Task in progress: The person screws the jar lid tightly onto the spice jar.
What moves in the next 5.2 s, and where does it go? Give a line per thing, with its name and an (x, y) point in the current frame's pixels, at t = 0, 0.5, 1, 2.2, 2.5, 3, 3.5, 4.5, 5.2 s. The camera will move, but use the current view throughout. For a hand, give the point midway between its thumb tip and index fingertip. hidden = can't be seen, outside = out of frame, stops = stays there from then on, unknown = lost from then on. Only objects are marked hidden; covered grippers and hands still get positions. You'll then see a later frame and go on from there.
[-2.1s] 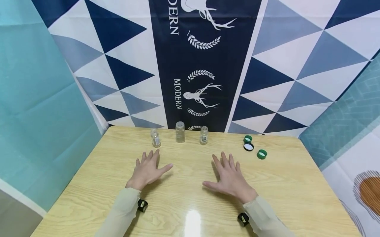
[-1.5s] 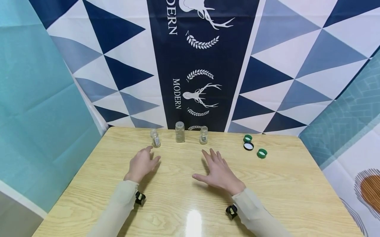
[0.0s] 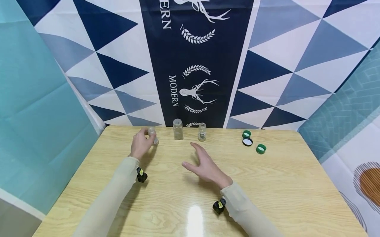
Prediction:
small clear glass spice jar: (153, 136) (158, 140) (161, 144) (173, 157) (175, 158) (177, 158) (180, 160) (185, 162) (191, 167)
left hand: (159, 132) (163, 136) (167, 141) (178, 154) (180, 154) (182, 155) (184, 157) (189, 161) (194, 165)
right hand: (193, 152) (196, 155) (200, 156) (200, 155) (195, 157) (190, 158) (189, 162) (193, 163) (199, 168)

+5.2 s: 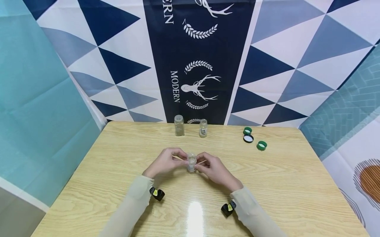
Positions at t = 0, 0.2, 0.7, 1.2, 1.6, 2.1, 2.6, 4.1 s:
small clear glass spice jar: (192, 163) (194, 164) (196, 166) (199, 167) stops
left hand: (195, 161) (197, 162) (199, 164) (203, 164) stops
right hand: (200, 164) (202, 165) (205, 167) (208, 169) (208, 169) (212, 167) (232, 155) (266, 141)

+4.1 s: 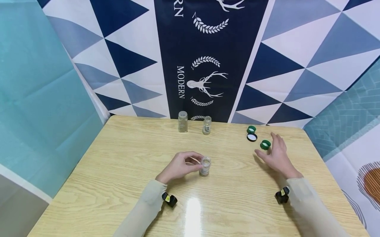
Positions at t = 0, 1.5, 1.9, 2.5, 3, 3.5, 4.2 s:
green jar lid: (265, 144) (264, 144) (254, 148) (241, 152) (233, 155) (231, 157) (229, 158)
left hand: (210, 163) (212, 172) stops
right hand: (271, 141) (267, 143) (257, 146) (245, 151) (238, 155) (235, 157) (233, 159)

